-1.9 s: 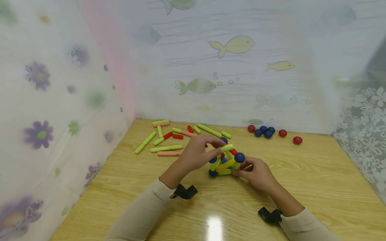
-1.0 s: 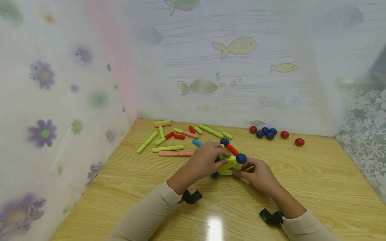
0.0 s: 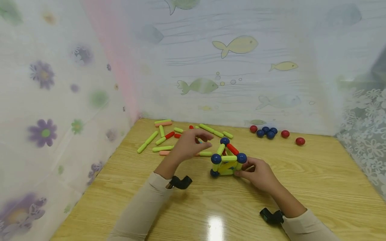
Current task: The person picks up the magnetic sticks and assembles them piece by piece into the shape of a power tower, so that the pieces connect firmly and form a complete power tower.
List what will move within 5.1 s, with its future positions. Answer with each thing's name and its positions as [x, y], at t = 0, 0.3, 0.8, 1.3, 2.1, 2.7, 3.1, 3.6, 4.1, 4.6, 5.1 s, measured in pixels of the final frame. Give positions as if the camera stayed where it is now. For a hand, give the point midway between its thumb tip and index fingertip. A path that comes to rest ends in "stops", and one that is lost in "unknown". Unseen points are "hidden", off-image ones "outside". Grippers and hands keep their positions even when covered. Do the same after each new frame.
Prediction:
short lime-green magnetic stick: [179, 147] [179, 147] [180, 147] [178, 141] [216, 148] [218, 151] [218, 152] [217, 152] [217, 151] [217, 152] [218, 142]
dark blue magnetic ball: [270, 135] [270, 135] [270, 135] [270, 135] [270, 135] [270, 135] [270, 135] [269, 133] [227, 135] [218, 141] [219, 132]
left hand: [211, 143] [187, 142] [178, 146] [177, 139] [215, 150] [218, 156] [218, 156] [218, 156] [219, 156] [217, 158] [200, 140]
right hand: [236, 171] [236, 171] [236, 171] [236, 171] [236, 171] [248, 157] [269, 135] [266, 132] [228, 136] [225, 140] [234, 149]

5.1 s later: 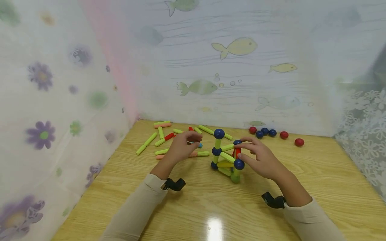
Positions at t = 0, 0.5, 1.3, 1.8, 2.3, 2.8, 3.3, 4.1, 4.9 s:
short lime-green magnetic stick: [218, 143] [223, 141] [222, 140] [221, 139] [221, 139] [221, 139] [221, 139] [221, 139] [234, 133]
dark blue magnetic ball: [219, 133] [225, 131] [223, 129] [222, 129] [222, 129] [222, 129] [222, 129] [222, 129] [235, 123]
short light-blue magnetic stick: [200, 145] [198, 143] [217, 138] [234, 153] [234, 157] [235, 157] [234, 157] [233, 159] [223, 150]
red magnetic ball: [299, 142] [299, 142] [299, 142] [299, 142] [299, 142] [299, 141] [291, 136] [236, 149] [225, 140]
left hand: [200, 142] [196, 142] [215, 139] [233, 155] [233, 162] [233, 162] [233, 163] [233, 163] [221, 153]
right hand: [234, 151] [240, 154] [237, 156] [236, 157] [257, 141] [297, 138] [288, 135] [237, 150] [243, 156]

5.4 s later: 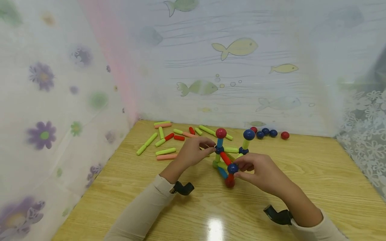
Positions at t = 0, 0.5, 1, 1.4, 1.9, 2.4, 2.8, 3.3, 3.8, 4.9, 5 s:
short light-blue magnetic stick: [220, 143] [219, 142] [219, 142] [219, 142] [219, 142] [219, 142] [219, 142] [219, 142] [219, 142] [220, 137] [223, 134]
red magnetic ball: [221, 133] [221, 133] [221, 133] [221, 133] [221, 133] [221, 133] [221, 133] [221, 133] [221, 133] [221, 128] [224, 125]
short lime-green magnetic stick: [160, 143] [160, 142] [160, 141] [170, 130] [229, 157] [233, 159] [233, 159] [234, 160] [236, 160] [229, 157] [223, 152]
dark blue magnetic ball: [260, 135] [260, 135] [260, 135] [260, 135] [260, 135] [260, 135] [260, 135] [260, 140] [260, 135] [231, 147] [226, 143]
left hand: [213, 146] [163, 136] [159, 141] [173, 130] [229, 157] [235, 163] [233, 164] [233, 166] [234, 166] [227, 161] [221, 157]
right hand: [232, 171] [247, 160] [244, 154] [243, 154] [241, 155] [248, 152] [259, 136] [257, 140] [259, 136] [240, 150] [241, 152]

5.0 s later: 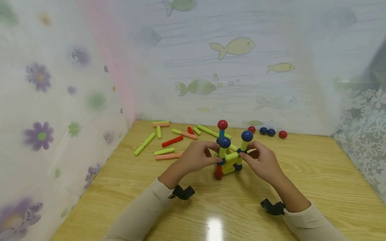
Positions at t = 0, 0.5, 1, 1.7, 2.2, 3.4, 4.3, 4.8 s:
short lime-green magnetic stick: [244, 145] [243, 148] [243, 148] [243, 148] [243, 148] [243, 148] [228, 154] [224, 153]
dark blue magnetic ball: [247, 136] [246, 139] [246, 139] [246, 139] [246, 139] [246, 139] [229, 144] [225, 142]
short light-blue magnetic stick: [222, 133] [227, 132] [227, 132] [227, 132] [227, 132] [227, 132] [240, 137] [247, 143]
red magnetic ball: [223, 125] [228, 122] [228, 122] [228, 122] [228, 122] [228, 122] [242, 128] [250, 133]
short lime-green magnetic stick: [222, 152] [218, 147] [218, 147] [218, 147] [218, 147] [218, 147] [216, 134] [225, 132]
dark blue magnetic ball: [224, 143] [221, 137] [221, 137] [221, 137] [221, 137] [221, 137] [217, 124] [227, 123]
long lime-green magnetic stick: [164, 151] [164, 151] [166, 152] [224, 147] [232, 154] [230, 147] [220, 145] hidden
left hand: [220, 156] [171, 145] [164, 149] [220, 147] [229, 155] [213, 152] [212, 145] [186, 136]

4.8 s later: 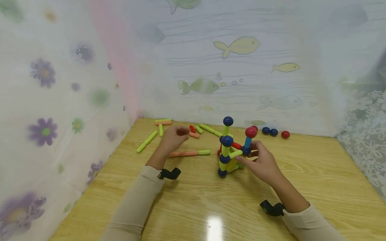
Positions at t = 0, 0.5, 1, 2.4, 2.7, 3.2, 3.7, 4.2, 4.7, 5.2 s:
short lime-green magnetic stick: [225, 151] [221, 146] [221, 146] [221, 146] [221, 146] [221, 146] [221, 146] [218, 144] [219, 138] [225, 131]
dark blue magnetic ball: [226, 141] [221, 136] [221, 136] [221, 136] [221, 136] [221, 136] [221, 136] [218, 134] [221, 128] [226, 122]
short light-blue magnetic stick: [248, 142] [246, 146] [246, 146] [246, 146] [246, 146] [246, 146] [246, 146] [244, 148] [242, 151] [227, 151]
red magnetic ball: [251, 132] [249, 136] [249, 136] [249, 136] [249, 136] [249, 136] [249, 136] [247, 137] [244, 142] [228, 140]
short lime-green magnetic stick: [226, 131] [231, 130] [231, 130] [231, 130] [231, 130] [231, 130] [231, 130] [234, 131] [244, 133] [249, 141]
dark blue magnetic ball: [228, 121] [234, 121] [234, 121] [234, 121] [234, 121] [234, 121] [234, 121] [237, 122] [247, 124] [254, 133]
long lime-green magnetic stick: hidden hidden hidden [227, 136] [227, 136] [227, 136] [227, 136] [227, 137] [231, 134] [237, 137]
long lime-green magnetic stick: [151, 137] [150, 137] [154, 132] [234, 152] [236, 151] [232, 148] [232, 143] [231, 143] [230, 144] [223, 147]
left hand: [188, 134] [146, 140] [150, 134] [226, 151] [226, 151] [223, 150] [222, 150] [217, 151] [218, 150] [226, 153]

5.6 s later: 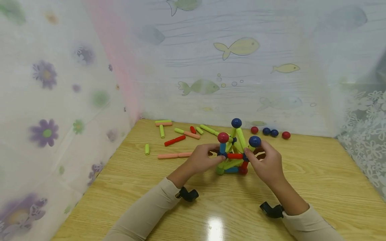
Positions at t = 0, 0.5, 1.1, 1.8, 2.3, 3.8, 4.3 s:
long peach magnetic stick: [185, 154] [185, 154] [185, 154] [189, 154] [189, 152] [180, 140] [201, 130]
short lime-green magnetic stick: hidden [205, 153] [205, 153] [205, 153] [202, 152] [183, 158] [183, 158]
left hand: [224, 153] [205, 143] [174, 141] [190, 149] [187, 152] [180, 139] [198, 132]

